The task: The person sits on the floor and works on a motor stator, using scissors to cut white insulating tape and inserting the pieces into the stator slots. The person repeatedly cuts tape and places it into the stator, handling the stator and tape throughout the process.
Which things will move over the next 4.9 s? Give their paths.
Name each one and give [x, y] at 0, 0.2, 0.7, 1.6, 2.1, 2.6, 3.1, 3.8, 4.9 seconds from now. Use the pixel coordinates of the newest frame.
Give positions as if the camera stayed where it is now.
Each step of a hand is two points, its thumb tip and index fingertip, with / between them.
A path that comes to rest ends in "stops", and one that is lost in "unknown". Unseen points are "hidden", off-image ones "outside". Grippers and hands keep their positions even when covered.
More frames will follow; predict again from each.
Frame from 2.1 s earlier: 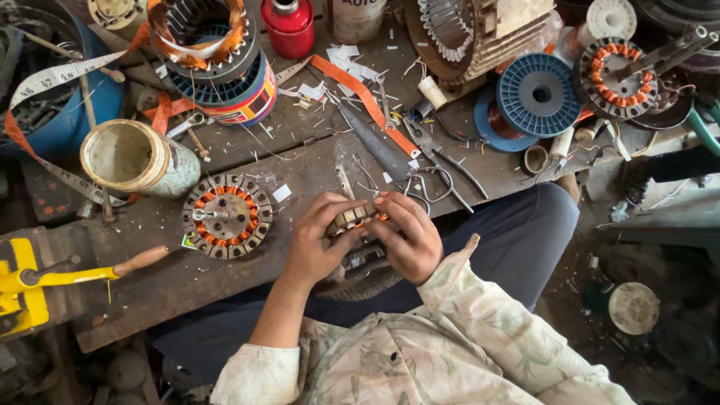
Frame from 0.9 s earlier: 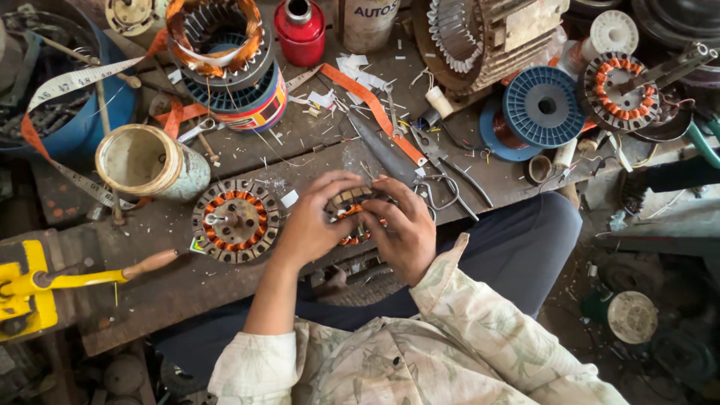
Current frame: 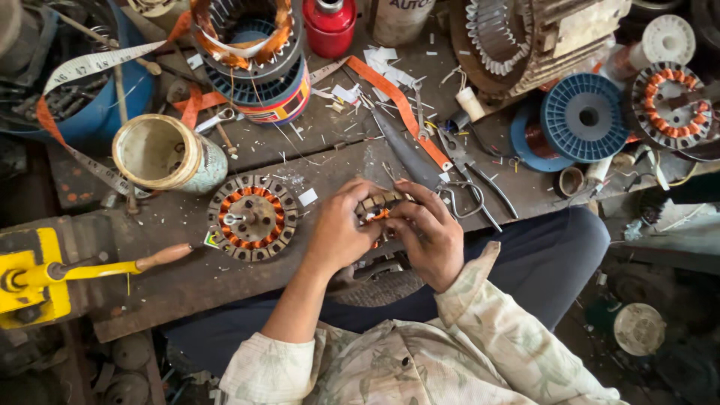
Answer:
small motor stator with copper windings and shaft: [378, 210] [377, 211] [369, 219] [367, 222] [367, 222] [367, 221] [368, 223] [389, 229] [406, 228]
large metal scissors: [430, 177] [430, 177] [430, 177] [430, 177] [430, 177] [430, 177] [430, 177] [436, 175] [518, 235]
left hand: [380, 220]/[383, 195] [381, 221]/[382, 196] [373, 225]/[363, 213] [361, 228]/[355, 213] [361, 228]/[354, 208] [362, 229]/[355, 217] [358, 227]/[352, 220] [366, 234]/[349, 223] [464, 186]/[462, 175]
right hand: [394, 222]/[395, 211] [398, 220]/[394, 212] [388, 222]/[381, 212] [386, 229]/[372, 213] [373, 223]/[378, 214] [380, 225]/[374, 214] [378, 226]/[374, 216] [451, 212]/[458, 180] [500, 271]/[504, 230]

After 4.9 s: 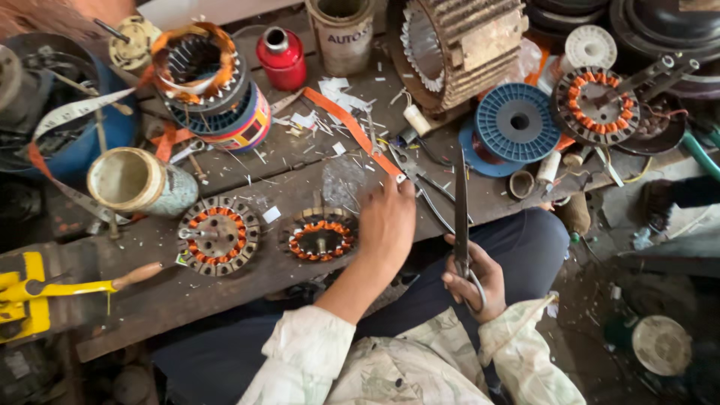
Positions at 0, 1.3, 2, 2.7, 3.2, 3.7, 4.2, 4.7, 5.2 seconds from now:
large metal scissors: [462, 242] [396, 263] [395, 266] [403, 268] [404, 279] stops
left hand: [402, 200]/[399, 189] [357, 212]/[351, 199] [357, 215]/[353, 205] [370, 223]/[365, 214] [360, 231]/[359, 216] [354, 228]/[351, 218] [357, 229]/[353, 215] [358, 229]/[354, 217] [362, 233]/[359, 220]
right hand: [445, 277]/[450, 238] [393, 314]/[387, 264] [389, 308]/[385, 262] [397, 308]/[396, 266] [404, 329]/[393, 277] [394, 328]/[385, 277] [396, 322]/[388, 276] [399, 321]/[388, 281] [400, 321]/[389, 275]

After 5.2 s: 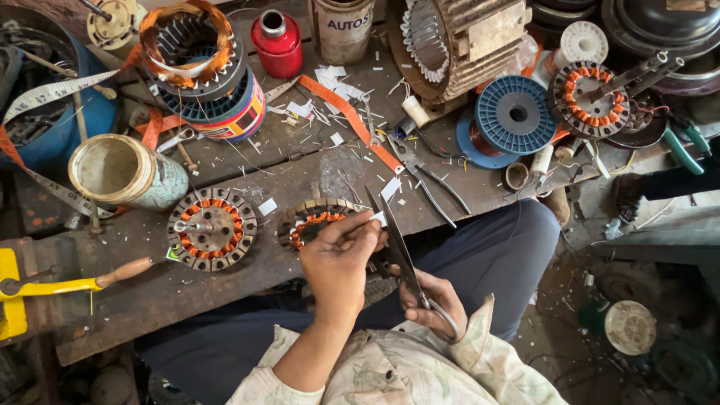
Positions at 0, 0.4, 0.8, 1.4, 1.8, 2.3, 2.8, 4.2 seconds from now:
large metal scissors: [408, 271] [409, 268] [409, 269] [409, 269] [409, 269] [417, 203] [380, 192] [364, 189]
small piece of white insulating tape: [379, 218] [384, 221] [381, 220] [382, 218] [383, 220] [361, 269] [334, 270] [346, 292]
left hand: [372, 226]/[368, 213] [378, 227]/[375, 216] [376, 226]/[373, 213] [376, 225]/[374, 212] [378, 225]/[374, 213] [355, 275]/[350, 267] [330, 280]/[324, 264] [341, 291]/[336, 289]
right hand: [406, 316]/[394, 269] [407, 310]/[394, 266] [407, 315]/[394, 267] [406, 311]/[395, 267] [406, 309]/[396, 269] [417, 236]/[441, 204] [403, 221]/[398, 192] [351, 297]/[355, 288]

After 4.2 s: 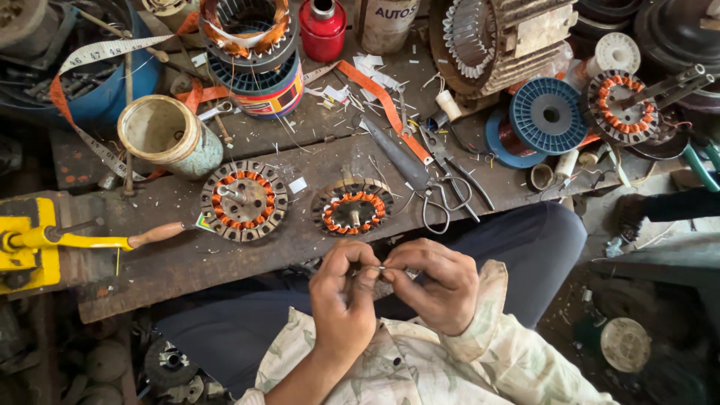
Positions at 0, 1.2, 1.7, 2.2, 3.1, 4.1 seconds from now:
small motor stator with copper windings and shaft: [353, 208] [353, 208] [353, 208] [353, 208] [366, 208] [370, 208]
small piece of white insulating tape: [381, 268] [347, 293] [354, 279] [405, 263] [377, 213] [373, 215]
left hand: [374, 268]/[370, 265] [338, 295]/[338, 289] [346, 275]/[343, 277] [336, 245]/[324, 237] [359, 225]/[356, 198] [366, 223]/[362, 197]
right hand: [388, 273]/[394, 263] [358, 307]/[356, 295] [362, 284]/[362, 274] [407, 266]/[409, 258] [384, 223]/[387, 212] [379, 223]/[382, 212]

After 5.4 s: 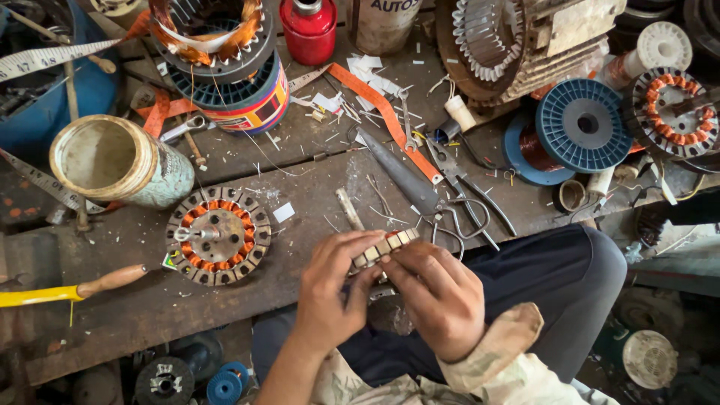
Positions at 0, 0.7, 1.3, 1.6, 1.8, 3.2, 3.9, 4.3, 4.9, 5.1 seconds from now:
small motor stator with copper windings and shaft: [384, 247] [371, 256] [375, 277] [378, 297] [379, 303] [371, 275] [354, 268] [349, 261] [345, 244] [346, 245]
left hand: [374, 268]/[376, 238] [373, 268]/[362, 245] [380, 290]/[368, 257] [379, 309]/[368, 280] [374, 309]/[372, 287] [378, 285]/[376, 264] [359, 288]/[361, 251] [349, 279]/[361, 242] [351, 261]/[342, 257] [339, 256]/[339, 252]
right hand: [400, 288]/[391, 262] [384, 271]/[388, 237] [386, 292]/[391, 256] [382, 307]/[394, 274] [379, 308]/[396, 280] [385, 292]/[387, 281] [371, 277]/[382, 274] [378, 270]/[372, 264] [375, 256]/[364, 246] [377, 258]/[362, 246]

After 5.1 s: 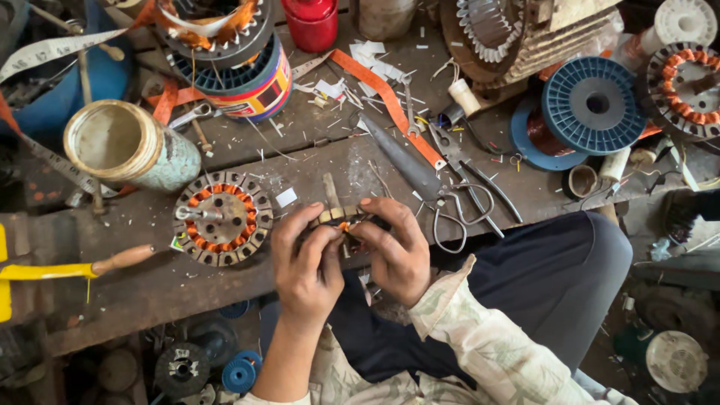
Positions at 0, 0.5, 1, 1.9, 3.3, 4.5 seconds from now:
small motor stator with copper windings and shaft: [343, 226] [336, 226] [329, 224] [323, 231] stops
large metal scissors: [425, 185] [425, 185] [433, 180] [532, 190] [432, 269] [433, 268]
white insulating tape strip: [416, 195] [416, 195] [416, 195] hidden [428, 213] [425, 213]
left hand: [335, 235]/[333, 229] [321, 221]/[316, 216] [343, 240]/[324, 221] [437, 191]/[438, 172] [408, 217]/[400, 198] [410, 222]/[405, 210]
right hand: [373, 239]/[357, 225] [411, 226]/[402, 202] [454, 220]/[460, 165] [496, 228]/[517, 171] [424, 327]/[416, 268] [423, 320]/[417, 269]

